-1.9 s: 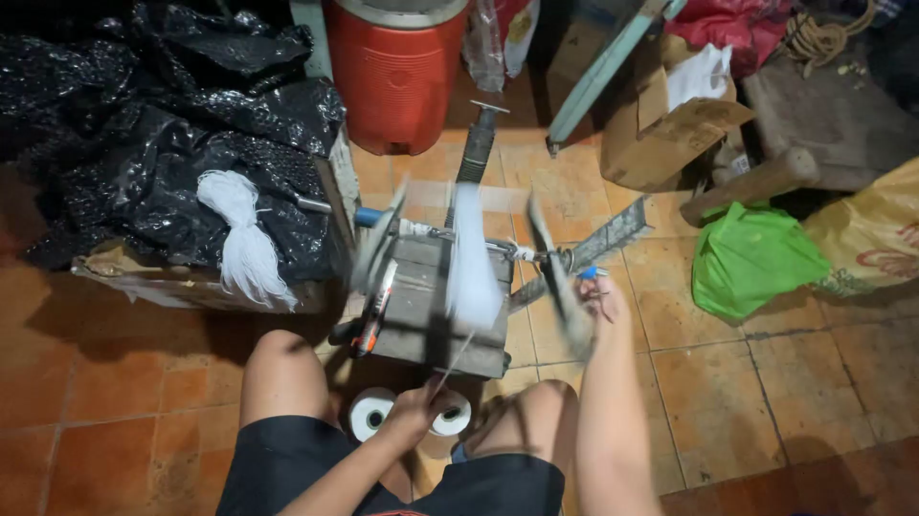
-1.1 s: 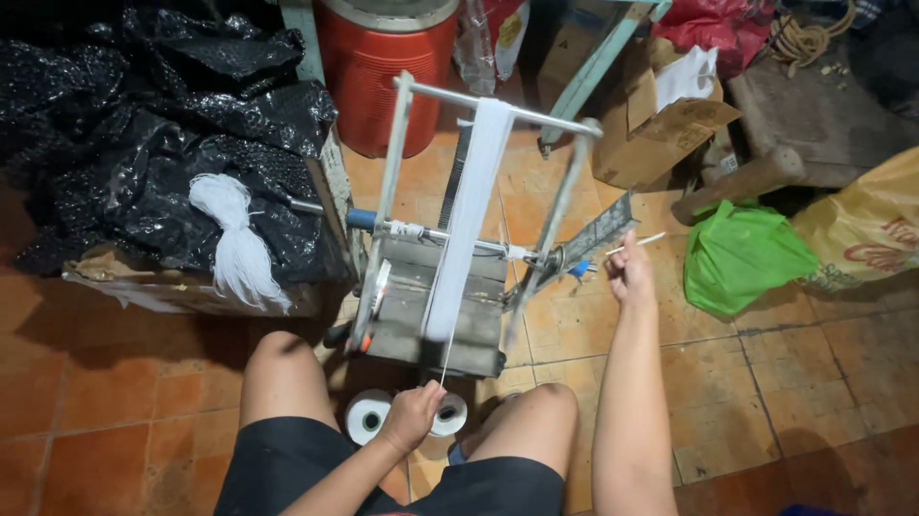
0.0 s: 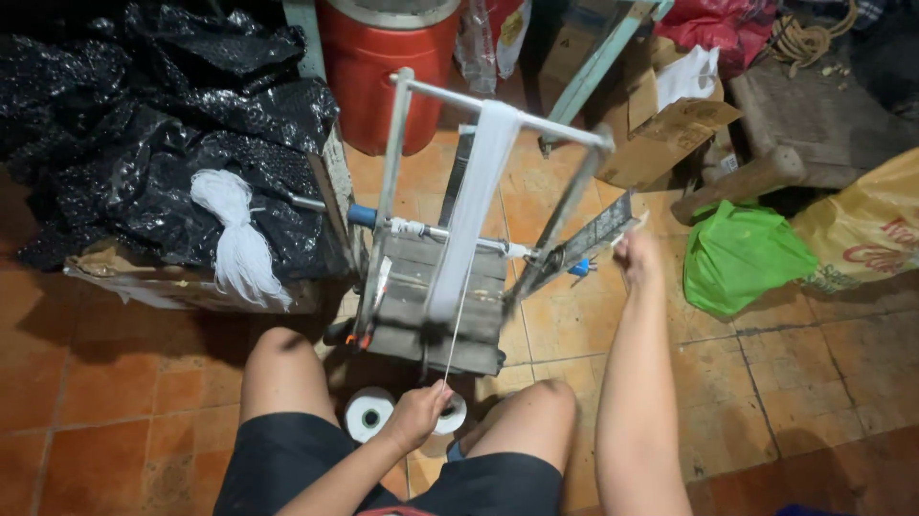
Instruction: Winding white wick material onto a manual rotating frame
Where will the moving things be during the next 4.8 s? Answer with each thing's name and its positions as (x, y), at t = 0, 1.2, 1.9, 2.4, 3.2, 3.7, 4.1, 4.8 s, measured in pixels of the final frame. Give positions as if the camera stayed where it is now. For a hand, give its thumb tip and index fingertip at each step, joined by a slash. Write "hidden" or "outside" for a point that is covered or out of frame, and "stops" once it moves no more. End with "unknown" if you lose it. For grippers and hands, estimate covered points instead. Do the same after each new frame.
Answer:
metal rotating winding frame with crank: (474, 229) (468, 231) (467, 248) (478, 255) (477, 258) (476, 247) (458, 255) (466, 231)
white wick strand wound in a band: (472, 215) (467, 232) (467, 254) (482, 251) (480, 255) (481, 246) (460, 259) (464, 233)
right hand: (626, 240)/(628, 240) (610, 300)/(605, 301) (592, 260)/(590, 265) (639, 219)/(627, 231) (646, 236)/(639, 246) (591, 279)/(586, 290) (631, 250)/(626, 261) (619, 302)/(610, 304)

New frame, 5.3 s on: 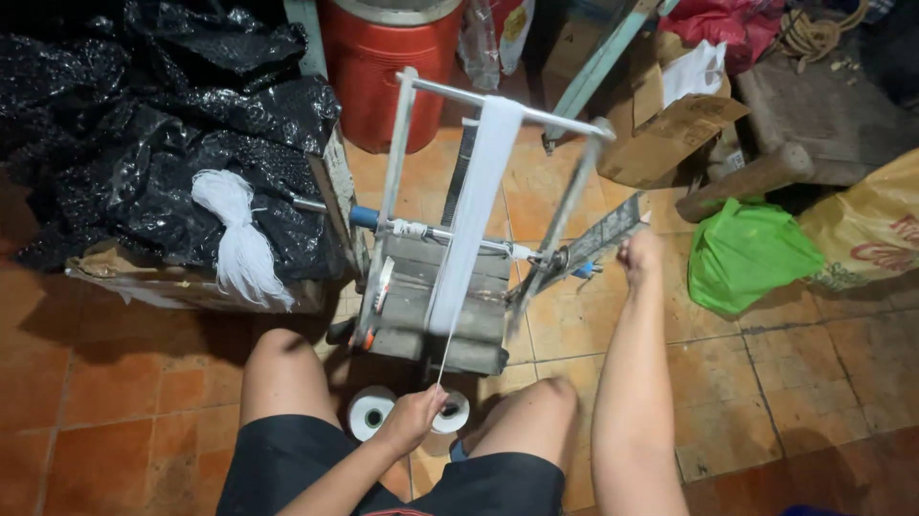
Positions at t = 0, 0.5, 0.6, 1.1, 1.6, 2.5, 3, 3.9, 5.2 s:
metal rotating winding frame with crank: (475, 229) (467, 262) (482, 257) (479, 225) (484, 219) (475, 226) (482, 248) (473, 262) (468, 229)
white wick strand wound in a band: (474, 218) (472, 271) (484, 255) (478, 220) (485, 206) (473, 223) (483, 248) (474, 265) (471, 223)
right hand: (634, 234)/(626, 233) (648, 277)/(628, 272) (654, 238)/(640, 246) (603, 302)/(605, 303) (627, 225)/(623, 224) (646, 234)/(636, 238) (653, 258)/(640, 273) (657, 243)/(651, 254) (618, 244)/(617, 246)

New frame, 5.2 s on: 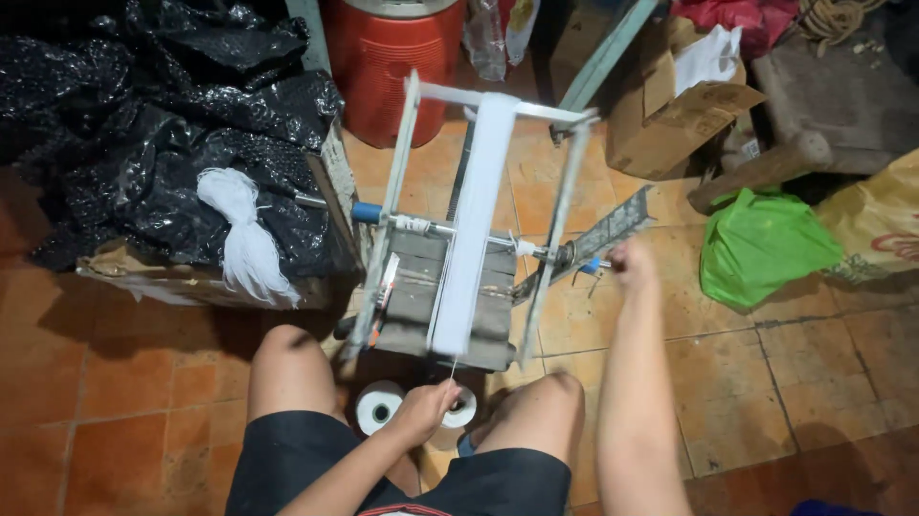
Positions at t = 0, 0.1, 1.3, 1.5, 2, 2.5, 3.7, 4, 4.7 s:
metal rotating winding frame with crank: (472, 229) (466, 244) (473, 263) (491, 231) (471, 241) (468, 261) (475, 240) (465, 262) (477, 234)
white wick strand wound in a band: (474, 225) (471, 248) (478, 263) (497, 220) (472, 246) (471, 271) (477, 236) (472, 265) (477, 236)
left hand: (460, 394)/(453, 406) (459, 392)/(456, 405) (454, 402)/(460, 402) (456, 407)/(457, 407) (458, 393)/(454, 404) (458, 392)/(451, 412) (450, 416)/(442, 419) (451, 414)/(451, 412) (454, 403)/(451, 407)
right hand: (625, 243)/(625, 246) (609, 249)/(606, 267) (647, 278)/(631, 277) (664, 224)/(654, 228) (649, 309)/(632, 321) (655, 250)/(650, 237) (544, 321)/(557, 322) (660, 265)/(645, 267) (607, 301)/(604, 293)

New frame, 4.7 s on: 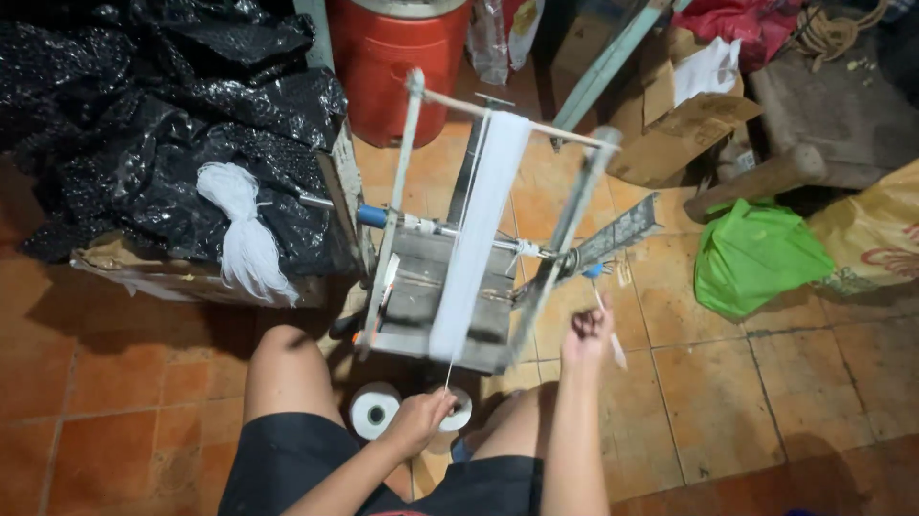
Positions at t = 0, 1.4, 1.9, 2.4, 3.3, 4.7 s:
metal rotating winding frame with crank: (478, 235) (486, 228) (488, 255) (477, 236) (468, 255) (467, 243)
white wick strand wound in a band: (478, 238) (490, 224) (491, 254) (476, 240) (470, 263) (474, 243)
right hand: (607, 305)/(604, 296) (614, 274)/(598, 282) (656, 232)/(647, 239) (611, 307)/(609, 313) (640, 290)/(633, 301) (615, 259)/(613, 262)

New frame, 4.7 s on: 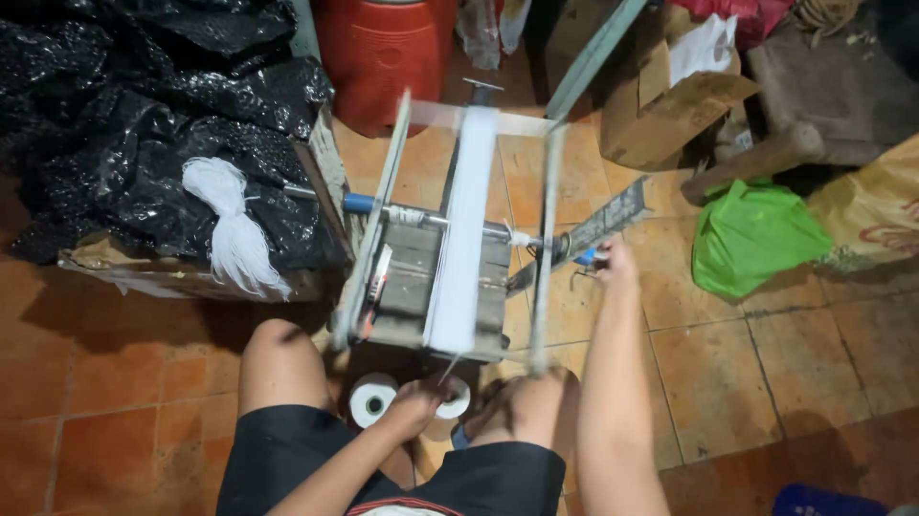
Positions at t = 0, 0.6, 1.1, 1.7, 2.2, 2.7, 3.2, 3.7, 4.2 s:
metal rotating winding frame with crank: (459, 232) (485, 218) (459, 253) (481, 218) (481, 210) (462, 252) (474, 243) (482, 241) (471, 227)
white wick strand wound in a band: (464, 232) (484, 197) (464, 257) (481, 213) (482, 195) (467, 256) (475, 247) (487, 239) (470, 228)
left hand: (450, 390)/(446, 397) (451, 386)/(448, 399) (447, 385)/(448, 395) (445, 386)/(439, 396) (450, 386)/(447, 398) (440, 381)/(433, 401) (425, 376)/(420, 388) (434, 374)/(430, 382) (425, 371)/(424, 385)
right hand: (609, 245)/(606, 248) (647, 220)/(637, 224) (639, 290)/(625, 289) (601, 280)/(601, 284) (633, 216)/(633, 221) (637, 285)/(635, 299) (602, 260)/(606, 253) (665, 210)/(651, 216) (607, 298)/(602, 306)

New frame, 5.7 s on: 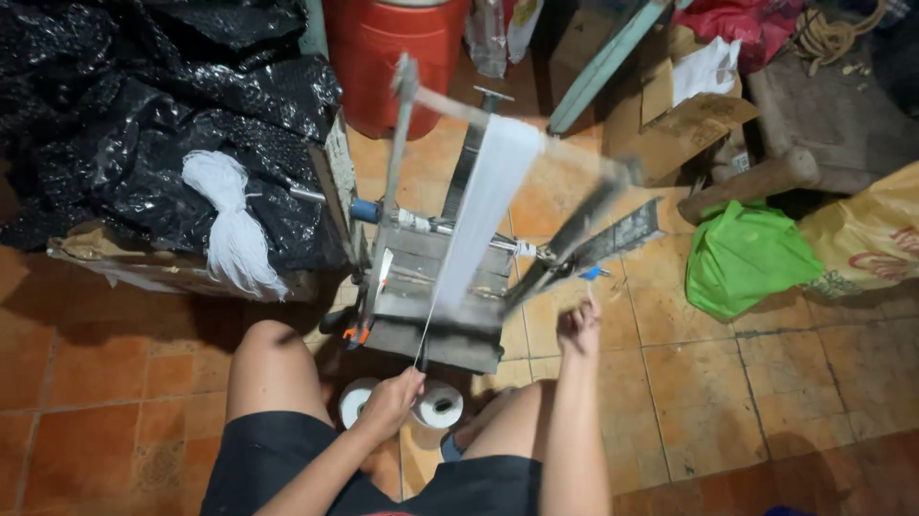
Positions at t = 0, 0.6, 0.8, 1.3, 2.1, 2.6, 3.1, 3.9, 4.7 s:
metal rotating winding frame with crank: (482, 222) (473, 223) (482, 220) (487, 216) (473, 257) (465, 262) (474, 219) (485, 218) (485, 218)
white wick strand wound in a band: (484, 215) (473, 223) (481, 214) (486, 199) (474, 260) (467, 264) (480, 213) stops
left hand: (419, 376)/(416, 392) (425, 379)/(419, 390) (418, 376)/(414, 392) (422, 373)/(420, 388) (423, 359)/(421, 370) (398, 392)/(404, 401) (289, 352)/(278, 347) (257, 354)/(259, 361) (415, 492)/(416, 509)
right hand: (593, 292)/(597, 307) (615, 230)/(622, 235) (595, 294)/(594, 294) (649, 202)/(648, 218) (672, 215)/(666, 238) (654, 249)/(633, 266) (560, 314)/(566, 293) (551, 311)/(556, 293) (568, 324)/(565, 313)

